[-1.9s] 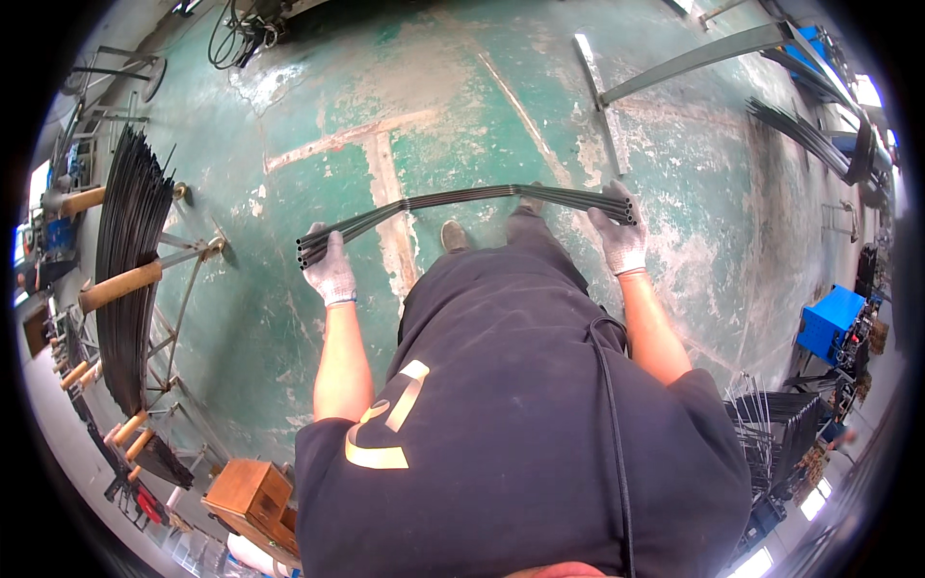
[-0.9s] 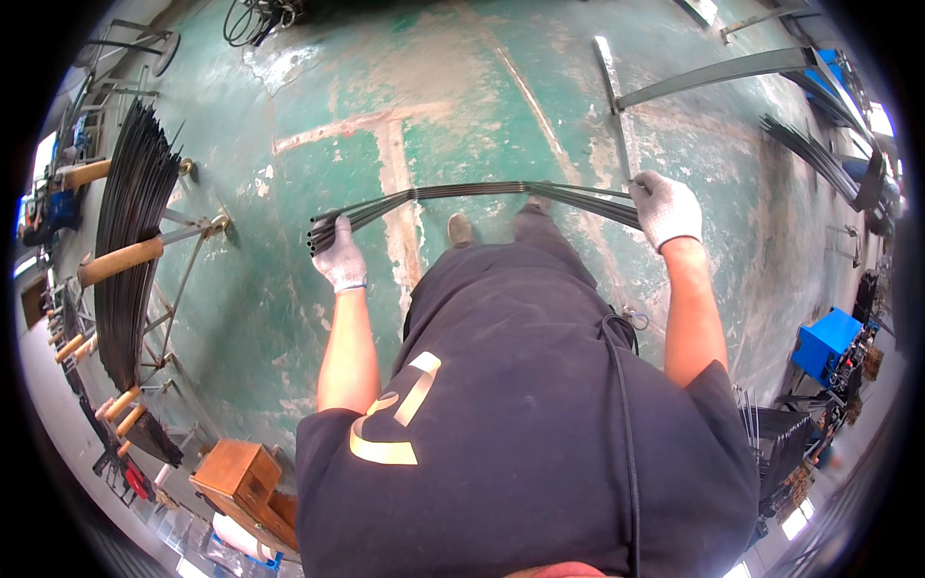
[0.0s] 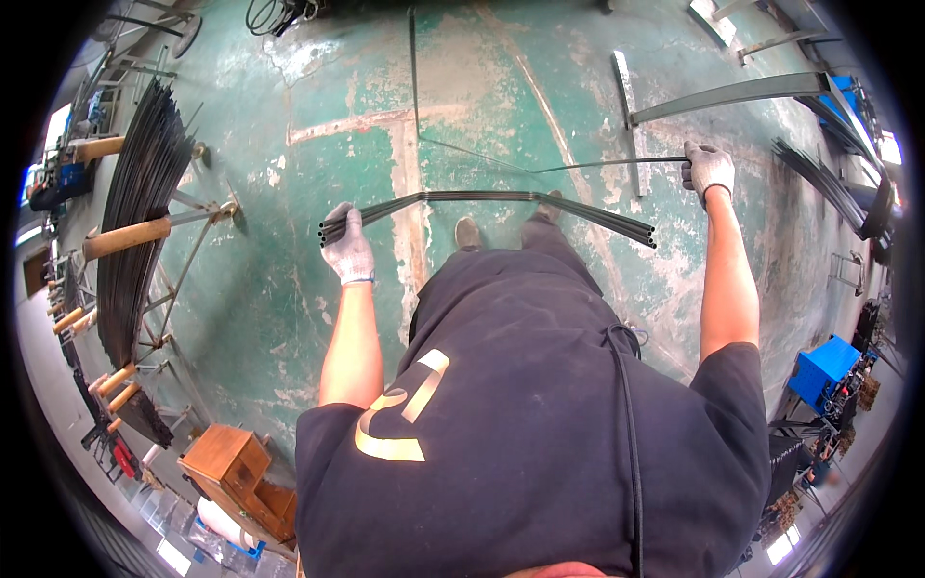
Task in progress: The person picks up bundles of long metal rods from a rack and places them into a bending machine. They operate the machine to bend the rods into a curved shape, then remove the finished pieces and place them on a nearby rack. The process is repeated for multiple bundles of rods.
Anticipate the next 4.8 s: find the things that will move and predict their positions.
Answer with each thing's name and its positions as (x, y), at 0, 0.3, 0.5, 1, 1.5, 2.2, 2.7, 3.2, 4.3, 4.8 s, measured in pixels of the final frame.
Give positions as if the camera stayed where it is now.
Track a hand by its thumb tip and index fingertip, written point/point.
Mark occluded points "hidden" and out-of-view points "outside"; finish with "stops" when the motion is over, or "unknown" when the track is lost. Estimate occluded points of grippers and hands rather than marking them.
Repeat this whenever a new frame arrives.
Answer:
single bent black metal rod: (477, 156) (483, 128) (498, 131) (568, 168) (488, 173) (487, 180) (478, 179) (481, 179) hidden hidden
left hand: (352, 211)/(347, 206) (354, 211)/(349, 206) (355, 215)/(350, 210) (359, 219)/(354, 213) (360, 225)/(354, 215) (342, 230)/(347, 214) (365, 219)/(360, 214) (364, 221)/(358, 216) (358, 216)/(354, 210) (358, 215)/(354, 210)
right hand: (687, 143)/(687, 149) (678, 130)/(674, 139) (642, 118)/(643, 127) (476, 162)/(482, 160) (376, 216)/(381, 208) (357, 240)/(358, 233) (623, 192)/(637, 195) (632, 219)/(638, 220) (626, 211)/(628, 211) (635, 201)/(631, 200)

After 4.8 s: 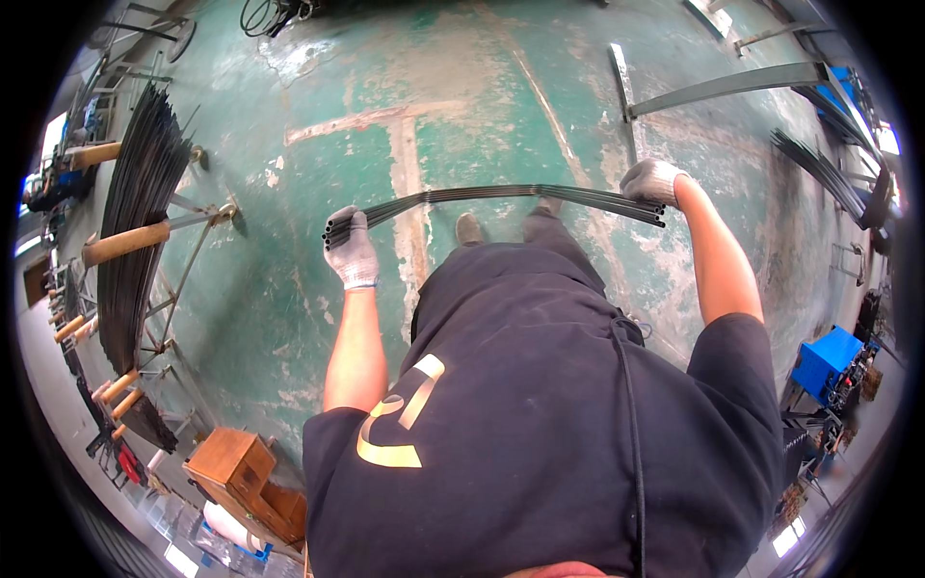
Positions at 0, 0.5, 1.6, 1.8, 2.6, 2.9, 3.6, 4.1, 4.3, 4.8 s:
left hand: (359, 214)/(355, 209) (356, 217)/(352, 212) (354, 211)/(349, 207) (355, 212)/(349, 207) (357, 210)/(351, 203) (358, 209)/(355, 203) (353, 214)/(347, 208) (356, 209)/(346, 201) (351, 212)/(340, 204) (349, 210)/(336, 206)
right hand: (637, 194)/(633, 193) (619, 218)/(638, 196) (627, 195)/(638, 186) (628, 195)/(638, 186) (630, 199)/(635, 189) (630, 198)/(635, 187) (627, 202)/(631, 192) (623, 199)/(635, 183) (615, 202)/(634, 186) (602, 191)/(614, 177)

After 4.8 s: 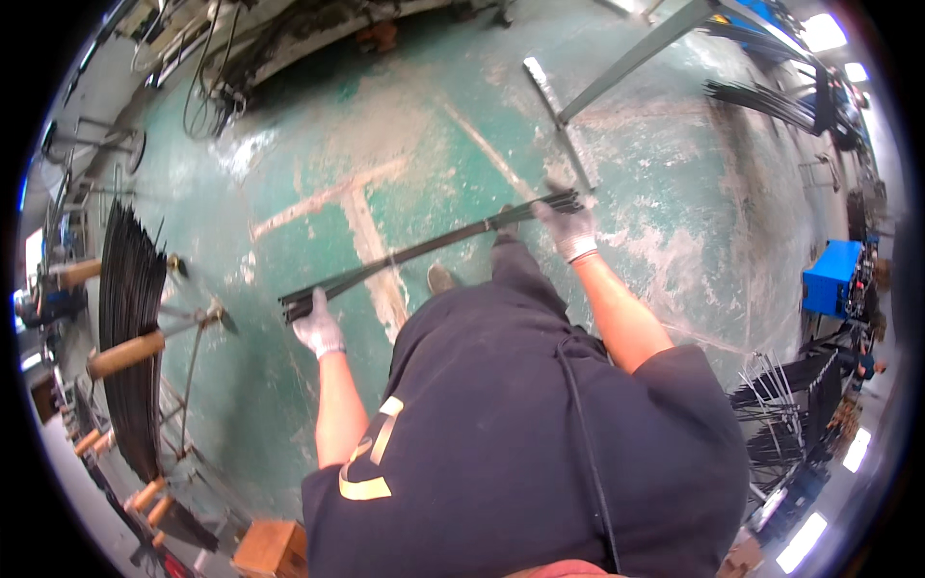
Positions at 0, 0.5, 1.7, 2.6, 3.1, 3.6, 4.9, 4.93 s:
bundle of bent black metal rods: (441, 240) (464, 214) outside (700, 20) hidden hidden hidden hidden
left hand: (315, 292)/(304, 291) (449, 241)/(441, 222) outside (392, 123)/(397, 124) (283, 251)/(288, 253) (226, 289)/(233, 288) (162, 318)/(168, 317) (161, 319)/(166, 319)
right hand: (538, 204)/(547, 186) (395, 187)/(405, 182) (776, 38)/(778, 30) outside (422, 21)/(423, 15) (222, 137)/(223, 123) (156, 268)/(158, 258) (155, 269)/(157, 257)

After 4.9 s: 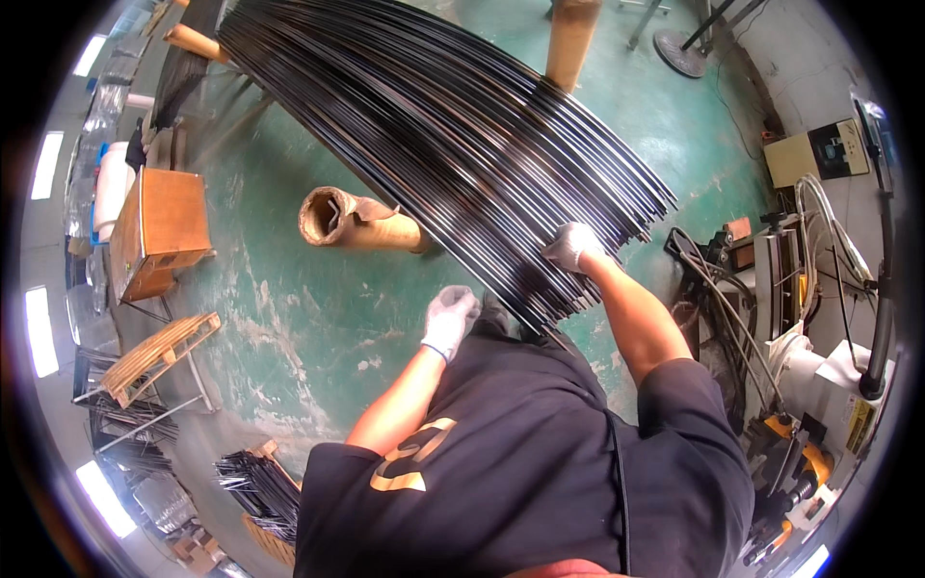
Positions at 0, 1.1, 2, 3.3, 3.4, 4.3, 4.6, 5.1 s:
bundle of long straight black metal rods: hidden (422, 204) (426, 186) (715, 445) (730, 453) (763, 472) (763, 467) (767, 462)
left hand: (470, 295)/(469, 292) (467, 232)/(473, 234) (406, 135)/(411, 149) (741, 352)/(735, 353) (762, 374)/(761, 372) (800, 280)/(800, 285) (806, 298)/(807, 300) (809, 301)/(810, 307)
right hand: (546, 251)/(562, 246) (526, 266)/(531, 270) (534, 311)/(533, 310) (704, 478)/(710, 472) (718, 481)/(723, 477) (765, 495)/(764, 491) (759, 499)/(755, 493) (757, 494)/(751, 487)

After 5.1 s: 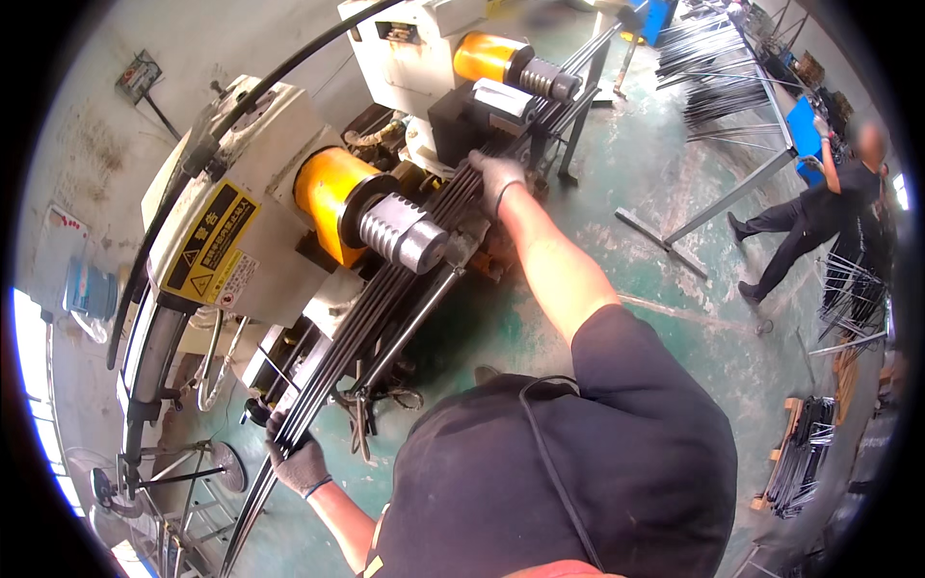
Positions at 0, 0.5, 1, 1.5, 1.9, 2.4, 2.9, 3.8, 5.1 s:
bundle of long straight black metal rods: (426, 231) (432, 221) (429, 233) (423, 242) (400, 275) (396, 279) (431, 211) (431, 250) (438, 186)
left hand: (267, 438)/(266, 425) (276, 422)/(282, 406) (265, 449)/(266, 438) (297, 410)/(308, 389) (269, 484)/(272, 465) (239, 542)/(241, 530) (240, 541)/(239, 527) (216, 527)/(222, 512) (323, 521)/(333, 514)
right hand: (472, 154)/(472, 165) (436, 200)/(435, 201) (483, 151)/(480, 159) (469, 164)/(468, 167) (507, 132)/(499, 147) (559, 287)/(548, 297) (513, 330)/(510, 345) (513, 352)/(512, 359) (531, 386)/(528, 395)

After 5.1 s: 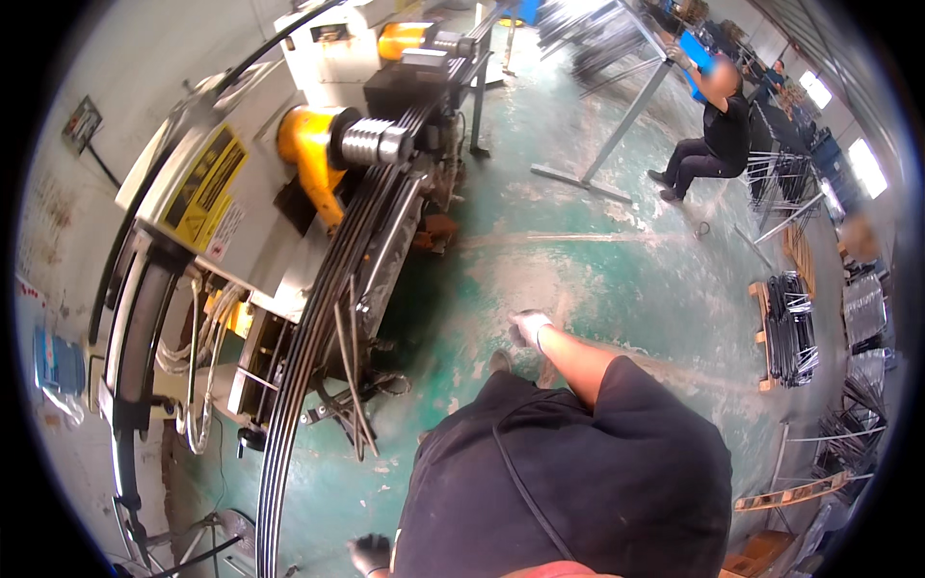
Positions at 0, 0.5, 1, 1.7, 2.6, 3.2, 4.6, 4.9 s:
left hand: (355, 541)/(363, 533) (413, 406)/(412, 407) (462, 318)/(460, 324) (565, 241)/(557, 245) (578, 250)/(565, 253) (611, 239)/(597, 240) (588, 240)/(579, 244) (614, 221)/(605, 223)
right hand: (506, 313)/(507, 325) (581, 300)/(579, 309) (631, 319)/(629, 326) (645, 348)/(640, 352) (666, 312)/(662, 317) (667, 313)/(663, 316) (686, 243)/(680, 247) (703, 252)/(695, 255)

